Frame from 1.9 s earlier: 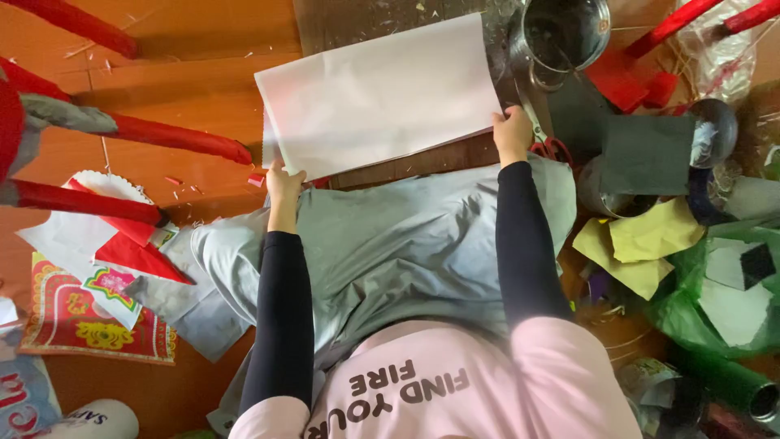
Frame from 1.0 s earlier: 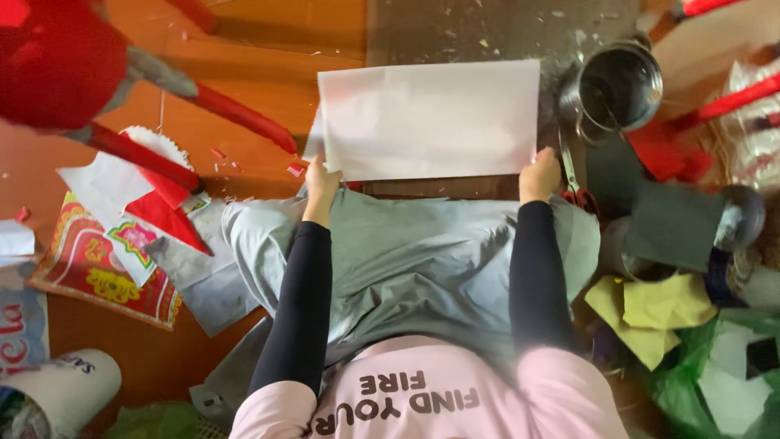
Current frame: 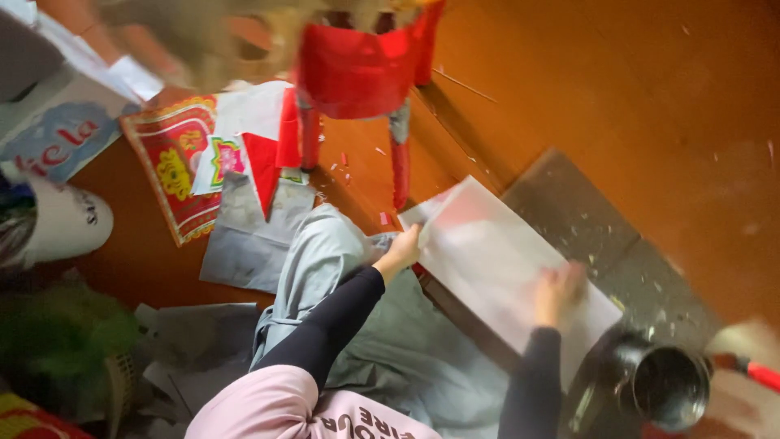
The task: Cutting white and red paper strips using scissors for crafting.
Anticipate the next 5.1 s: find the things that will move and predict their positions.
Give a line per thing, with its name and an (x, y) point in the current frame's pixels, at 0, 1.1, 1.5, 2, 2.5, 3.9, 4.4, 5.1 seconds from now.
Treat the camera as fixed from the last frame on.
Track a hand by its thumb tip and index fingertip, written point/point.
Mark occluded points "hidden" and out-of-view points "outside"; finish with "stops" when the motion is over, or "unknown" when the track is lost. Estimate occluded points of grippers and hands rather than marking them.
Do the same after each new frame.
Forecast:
folded white paper sheet: (506, 268) (524, 272) (524, 277) (528, 269) (531, 272) (532, 284) stops
left hand: (417, 242)/(422, 227) (433, 244)/(433, 237) (430, 247)/(431, 240) (429, 245)/(429, 239) (431, 247)/(430, 240) (454, 310)/(469, 298) (448, 437)/(476, 430) (468, 355)/(465, 344)
right hand: (553, 268)/(576, 258) (509, 316)/(528, 307) (571, 388)/(580, 387) (578, 414)/(587, 422) (573, 415)/(594, 419) unknown

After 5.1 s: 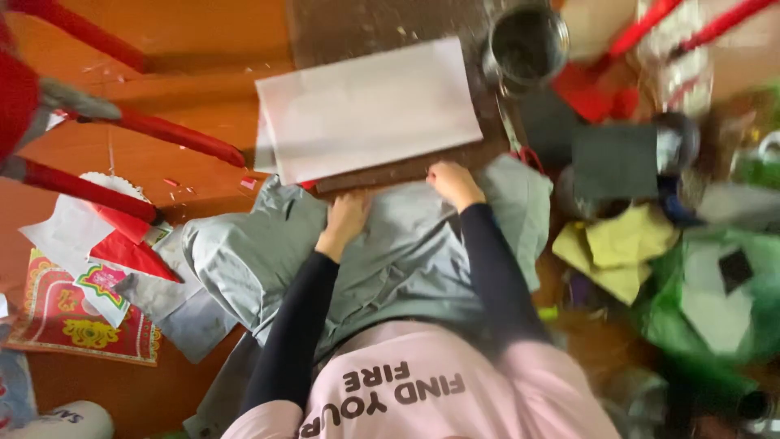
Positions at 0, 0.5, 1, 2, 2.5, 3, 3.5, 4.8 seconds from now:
folded white paper sheet: (369, 110) (369, 110) (369, 110) (369, 110) (369, 110) (369, 110) (364, 99) (383, 75)
left hand: (371, 201)/(364, 197) (366, 206)/(359, 203) (363, 209)/(361, 202) (355, 210)/(355, 204) (358, 215)/(360, 211) (357, 195)/(351, 197) (287, 155)/(282, 155) (297, 127)/(290, 128)
right hand: (428, 175)/(432, 175) (429, 189)/(428, 179) (371, 196)/(377, 202) (367, 200)/(369, 207) (375, 198)/(379, 205) (372, 203)/(365, 198) (362, 207)/(368, 206) (356, 219)/(346, 203)

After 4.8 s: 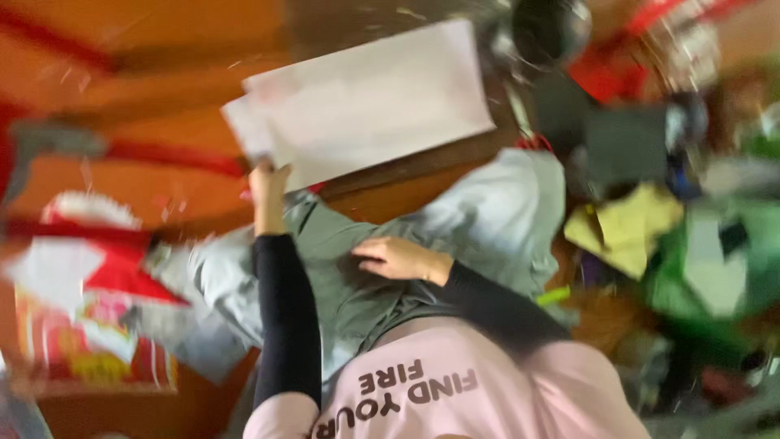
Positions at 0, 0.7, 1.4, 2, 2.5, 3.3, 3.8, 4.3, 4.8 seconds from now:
folded white paper sheet: (372, 102) (328, 111) stops
loose yellow paper sheet: (642, 216) (642, 216) (642, 216) (642, 216) (689, 257) (693, 245) stops
stack of yellow, black and red papers: (606, 248) (606, 248) (606, 248) (606, 248) (634, 254) (620, 252) (602, 259) stops
left hand: (291, 165)/(284, 167) (241, 169)/(241, 157) (212, 178)/(220, 175) (212, 185)/(218, 181) (219, 182)/(222, 180) (235, 191)/(233, 180) (239, 200)/(227, 187) (168, 268)/(164, 265) (180, 281)/(182, 284)
right hand: (363, 270)/(351, 253) (582, 275)/(587, 280) (526, 208)/(536, 190) (491, 217)/(499, 199) (571, 235)/(590, 230) (580, 247)/(611, 244) (414, 175)/(413, 164) (341, 229)/(341, 225) (343, 219)/(345, 215)

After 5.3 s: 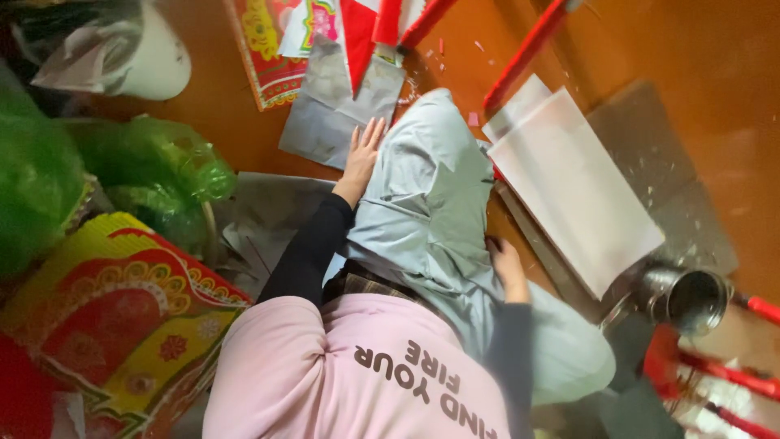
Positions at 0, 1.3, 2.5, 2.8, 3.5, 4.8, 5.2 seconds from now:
dark grey paper sheet: (686, 387) (686, 387) (686, 387) (686, 387) (686, 387) (719, 415) (683, 415)
left hand: (382, 148)/(389, 124) (483, 132)/(472, 118) (481, 138)/(474, 125) (483, 137)/(476, 123) (483, 144)/(476, 132) (456, 133)/(451, 124) (453, 131)/(449, 122)
right hand: (489, 238)/(489, 235) (495, 430)/(491, 431) (533, 434)/(538, 435) outside (542, 417)/(578, 429) (651, 378)/(647, 384) (625, 378)/(620, 378)

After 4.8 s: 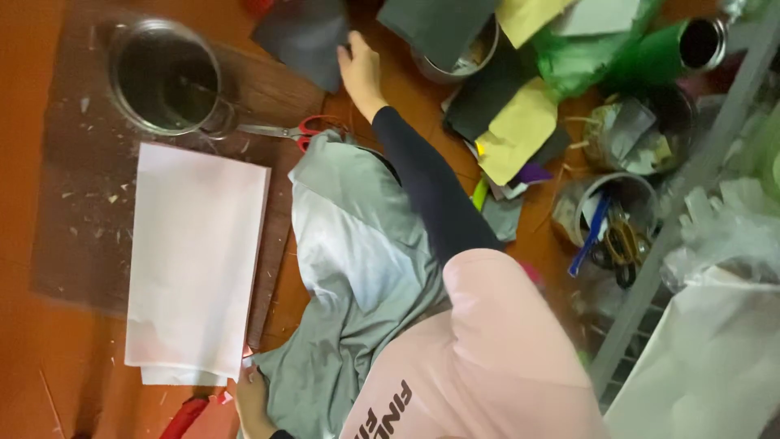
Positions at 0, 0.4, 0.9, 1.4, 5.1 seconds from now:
dark grey paper sheet: (305, 39) (338, 49) (307, 42) stops
left hand: (253, 364)/(251, 361) (254, 362)/(252, 359) (260, 347)/(259, 347) (264, 340)/(259, 339) (233, 352)/(239, 353)
right hand: (341, 41)/(351, 39) (364, 52)/(369, 49) (447, 172)/(452, 176) (575, 159)/(576, 158) unknown

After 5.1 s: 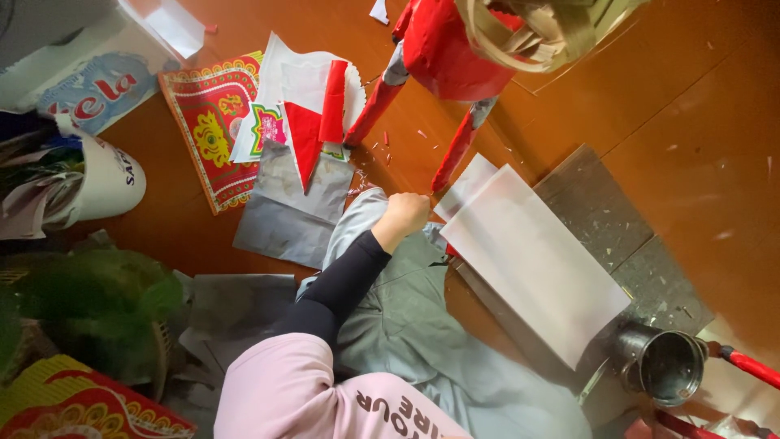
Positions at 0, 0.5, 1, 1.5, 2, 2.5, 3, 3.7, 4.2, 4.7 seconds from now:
folded white paper sheet: (534, 263) (534, 263) (534, 263) (534, 263) (529, 264) (539, 265) (546, 267) (541, 262) (542, 261) (549, 281)
black-handled scissors: hidden hidden (637, 376) (510, 280) (495, 286) (498, 288) (508, 289) outside outside outside
left hand: (428, 215)/(420, 213) (435, 217)/(426, 213) (431, 212)/(427, 208) (439, 208)/(437, 203) (448, 206)/(438, 204) (463, 228)/(462, 220) (465, 233)/(469, 220) (460, 222)/(459, 216) (461, 220)/(461, 214) (464, 167)/(470, 159)

